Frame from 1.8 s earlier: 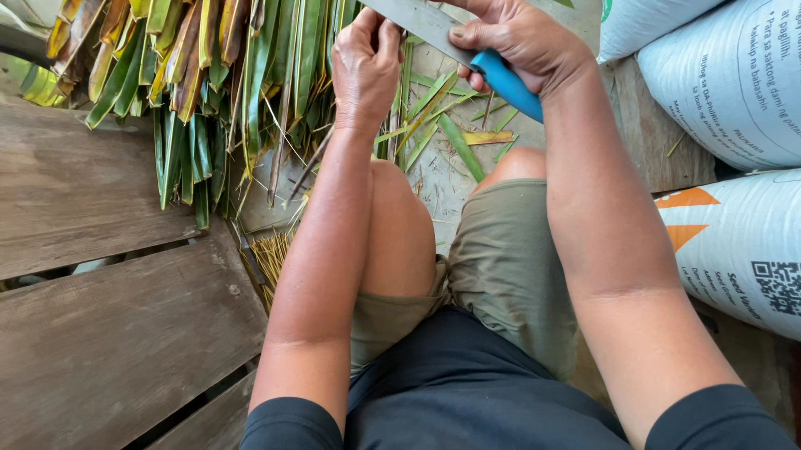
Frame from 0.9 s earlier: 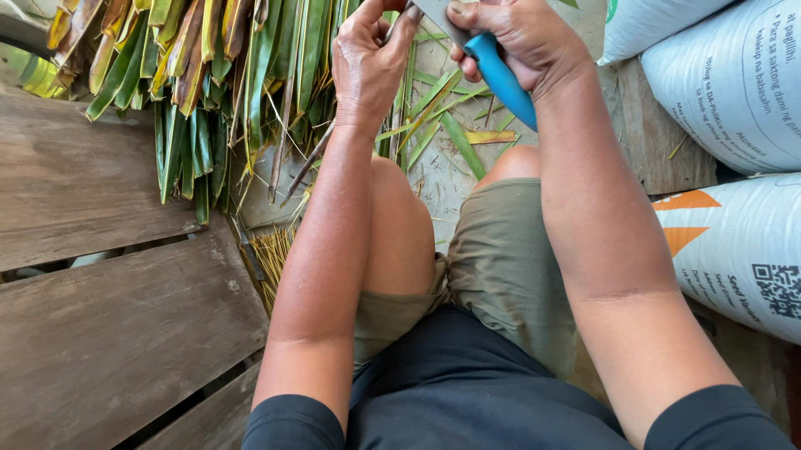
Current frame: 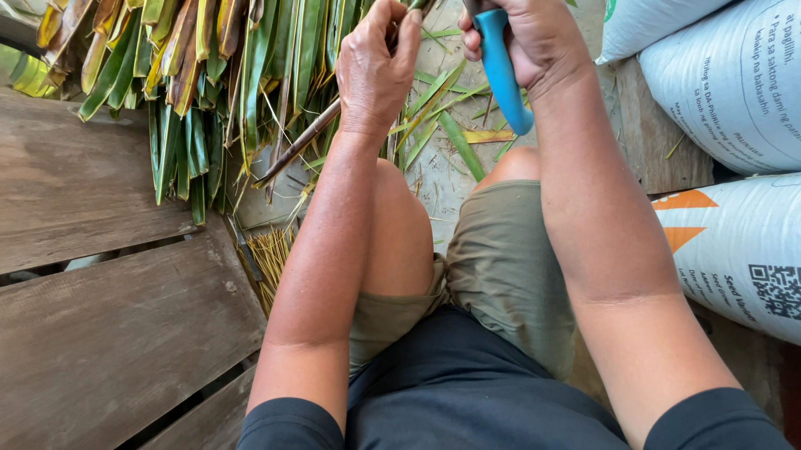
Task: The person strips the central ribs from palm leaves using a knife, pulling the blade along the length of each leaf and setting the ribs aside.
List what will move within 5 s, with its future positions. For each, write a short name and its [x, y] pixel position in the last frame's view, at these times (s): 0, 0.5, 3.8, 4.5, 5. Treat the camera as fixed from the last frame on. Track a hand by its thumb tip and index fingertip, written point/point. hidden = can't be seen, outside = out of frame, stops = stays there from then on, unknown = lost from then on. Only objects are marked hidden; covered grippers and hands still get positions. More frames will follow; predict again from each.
blue-handled knife: [489, 25] [474, 49] hidden [572, 24] outside
brown palm leaf rib: [335, 109] [334, 93] [268, 198] [323, 33] [431, 37]
left hand: [412, 14]/[406, 28] outside/[389, 13] [311, 149]/[317, 136] outside [411, 53]/[393, 10]
right hand: outside/[475, 7] [446, 19]/[456, 25] unknown

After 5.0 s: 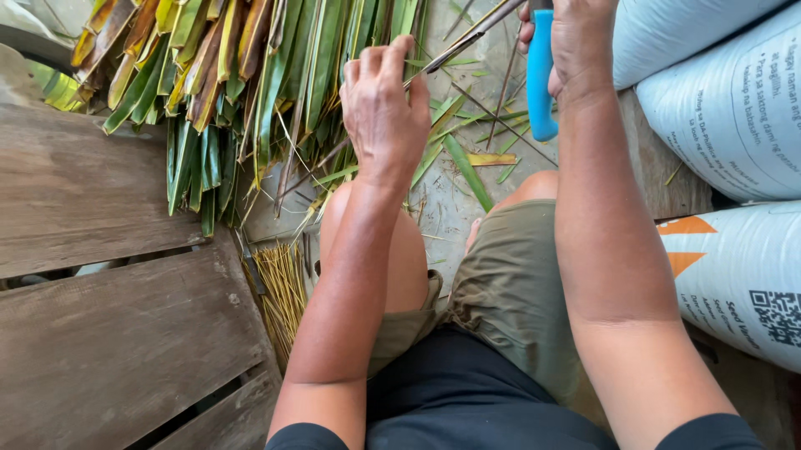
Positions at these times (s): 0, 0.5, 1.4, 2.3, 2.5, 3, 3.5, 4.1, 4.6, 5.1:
blue-handled knife: [541, 31] [507, 56] [477, 57] [506, 51] [533, 44] [547, 48] [598, 68] [638, 104] [471, 75] [502, 64]
brown palm leaf rib: [438, 63] [433, 30] [431, 41] [431, 55] [425, 67] [420, 88] [414, 117] [437, 98] [405, 52] [421, 44]
left hand: [420, 76]/[404, 37] [419, 48]/[431, 41] [418, 61]/[424, 59] [383, 104]/[387, 106] [361, 121]/[369, 124] [347, 143]/[353, 146] [312, 169]/[320, 179] [351, 148]/[357, 145] [388, 67]/[392, 64] [383, 78]/[391, 71]
right hand: outside [486, 17]/[491, 31] [460, 18]/[463, 27] [497, 14]/[496, 19] [522, 4]/[524, 17] [536, 7]/[533, 17] [596, 26]/[599, 27] [628, 15]/[629, 28] [455, 45]/outside [485, 23]/[491, 30]

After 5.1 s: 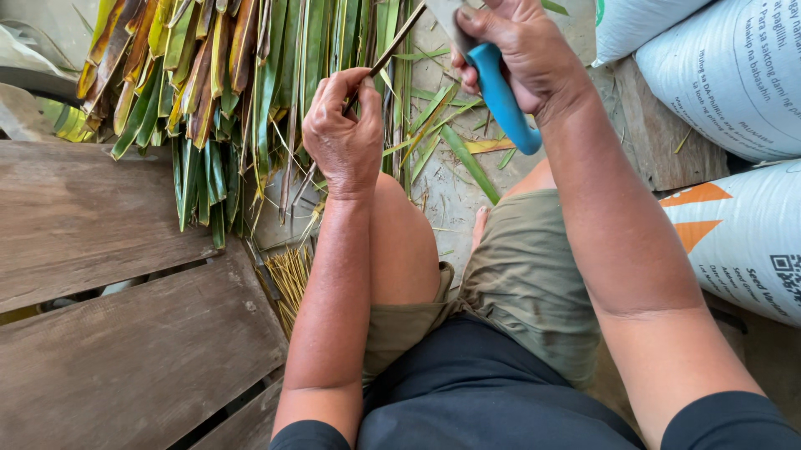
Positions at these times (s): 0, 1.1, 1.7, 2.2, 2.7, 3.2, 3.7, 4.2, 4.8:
blue-handled knife: [479, 54] [496, 40] [439, 75] [428, 86] [444, 70] [499, 34] [552, 24] [571, 23] [638, 38]
brown palm leaf rib: [396, 44] [382, 42] [376, 49] [369, 68] [385, 45] [405, 50] [412, 52] [400, 69] [311, 71]
left hand: [362, 82]/[369, 74] [361, 66]/[363, 53] [370, 57]/[370, 45] [373, 59]/[381, 61] [384, 58]/[380, 43] [386, 72]/[389, 62] [380, 78]/[386, 75] [356, 101]/[364, 103] [270, 145]/[282, 148]
right hand: [456, 15]/[464, 21] outside/[477, 12] [415, 43]/[401, 12] [403, 59]/[380, 19] [422, 40]/[406, 1] outside outside outside outside

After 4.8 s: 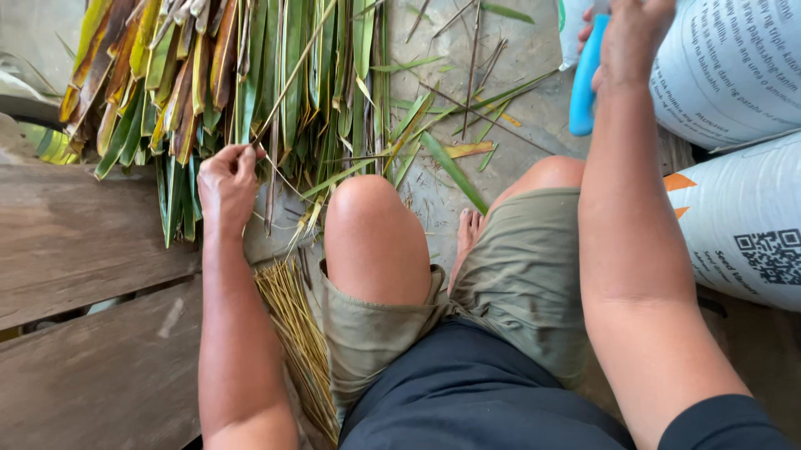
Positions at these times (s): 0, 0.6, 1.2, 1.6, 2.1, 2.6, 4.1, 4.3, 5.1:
blue-handled knife: [595, 37] [569, 59] [523, 56] [494, 24] outside [476, 5] [457, 52] [439, 61] [465, 70]
brown palm leaf rib: [290, 81] [416, 193] [303, 197] [323, 23] [423, 26] [416, 27] hidden hidden hidden
left hand: [253, 153]/[265, 156] [361, 307]/[354, 288] [304, 231]/[304, 221] [316, 96]/[329, 86] [396, 71]/[404, 75] [391, 69]/[404, 68] [383, 36]/[396, 53] [387, 27]/[390, 60] unknown
right hand: outside [578, 9]/outside [528, 25]/outside outside outside [476, 1]/[475, 2] [433, 19]/[438, 37] [413, 35]/[420, 48] [431, 51]/[439, 59]

